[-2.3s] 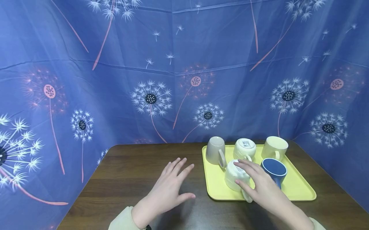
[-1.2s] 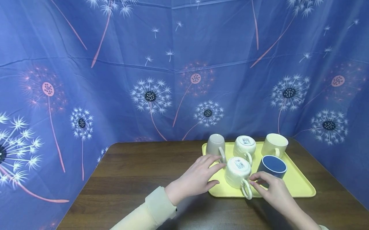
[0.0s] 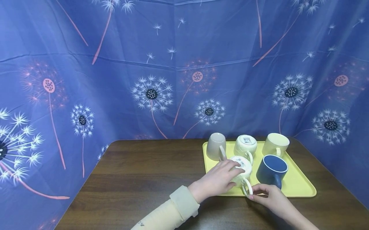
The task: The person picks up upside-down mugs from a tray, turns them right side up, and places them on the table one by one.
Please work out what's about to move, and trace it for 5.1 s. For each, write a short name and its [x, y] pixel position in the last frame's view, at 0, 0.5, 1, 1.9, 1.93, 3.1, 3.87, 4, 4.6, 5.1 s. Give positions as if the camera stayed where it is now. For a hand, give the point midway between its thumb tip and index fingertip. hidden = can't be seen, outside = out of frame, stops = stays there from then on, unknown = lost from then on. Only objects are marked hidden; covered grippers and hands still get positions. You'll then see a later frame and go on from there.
white embossed mug: [239, 171] [239, 171] [239, 173] [233, 176] [234, 176] [225, 181] [221, 184] [221, 184] [215, 189] [213, 190]
left hand: [244, 180] [245, 181] [246, 179] [245, 177] [245, 176] [236, 175] [227, 172] [226, 171] [219, 173] [214, 173]
right hand: [253, 197] [254, 196] [253, 194] [252, 193] [252, 193] [245, 189] [237, 180] [236, 179] [232, 178] [227, 181]

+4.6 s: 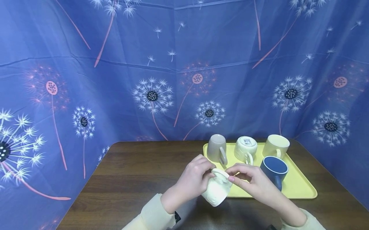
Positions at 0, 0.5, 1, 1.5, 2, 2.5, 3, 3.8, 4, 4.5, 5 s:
white embossed mug: [215, 190] [212, 190] [211, 192] [214, 192] [217, 194] [220, 195] [221, 194] [220, 198] [219, 198] stops
left hand: [219, 174] [214, 174] [211, 175] [213, 179] [212, 182] [212, 186] [212, 180] [217, 184] [218, 187] [216, 191] [214, 194]
right hand: [231, 179] [227, 181] [226, 179] [228, 178] [227, 178] [226, 178] [224, 179] [222, 183] [221, 184] [218, 186] [217, 187]

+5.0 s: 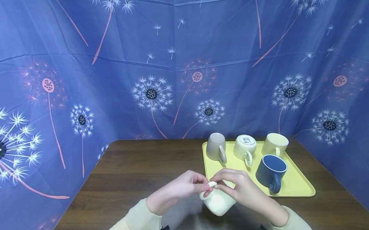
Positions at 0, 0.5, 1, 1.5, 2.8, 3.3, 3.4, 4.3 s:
white embossed mug: [218, 199] [215, 184] [207, 170] [199, 159] [185, 141] stops
left hand: [214, 193] [206, 186] [198, 176] [192, 169] [184, 154] [184, 152] [184, 151] [187, 150]
right hand: [217, 186] [226, 178] [242, 174] [258, 172] [285, 178] [285, 182] [285, 183] [282, 187]

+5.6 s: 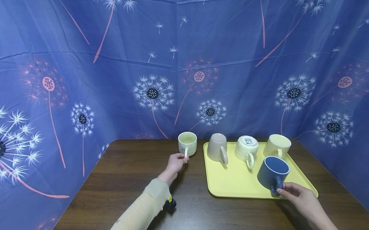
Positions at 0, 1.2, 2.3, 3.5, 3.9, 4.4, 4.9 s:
dark blue mug: [273, 172] [273, 173] [273, 174] [264, 173] [257, 173] [249, 174] [239, 175]
left hand: [192, 160] [189, 161] [186, 163] [192, 169] [199, 169] [205, 169] [208, 171]
right hand: [284, 191] [284, 189] [284, 186] [278, 180] [273, 180] [265, 180] [257, 181]

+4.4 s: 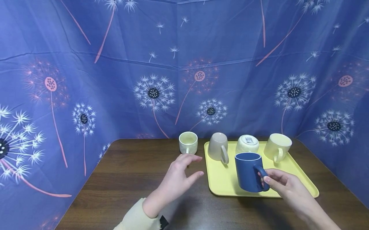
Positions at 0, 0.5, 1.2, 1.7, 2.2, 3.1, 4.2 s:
dark blue mug: [250, 172] [240, 174] [230, 180] [224, 184] [224, 190] [222, 198] [216, 189]
left hand: [206, 168] [209, 169] [216, 172] [223, 177] [229, 179] [227, 188] [216, 176]
right hand: [266, 178] [257, 179] [245, 182] [239, 182] [236, 185] [232, 193] [235, 180]

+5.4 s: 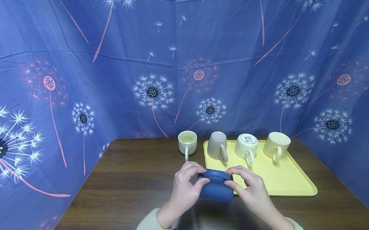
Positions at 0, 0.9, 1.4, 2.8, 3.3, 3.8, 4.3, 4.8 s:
dark blue mug: [216, 187] [218, 189] [219, 194] [216, 201] [217, 202] [216, 201] [208, 189] [198, 175]
left hand: [213, 176] [211, 183] [209, 188] [215, 198] [214, 201] [210, 200] [202, 190] [190, 178]
right hand: [229, 181] [226, 180] [224, 185] [218, 192] [218, 194] [215, 193] [222, 169] [229, 156]

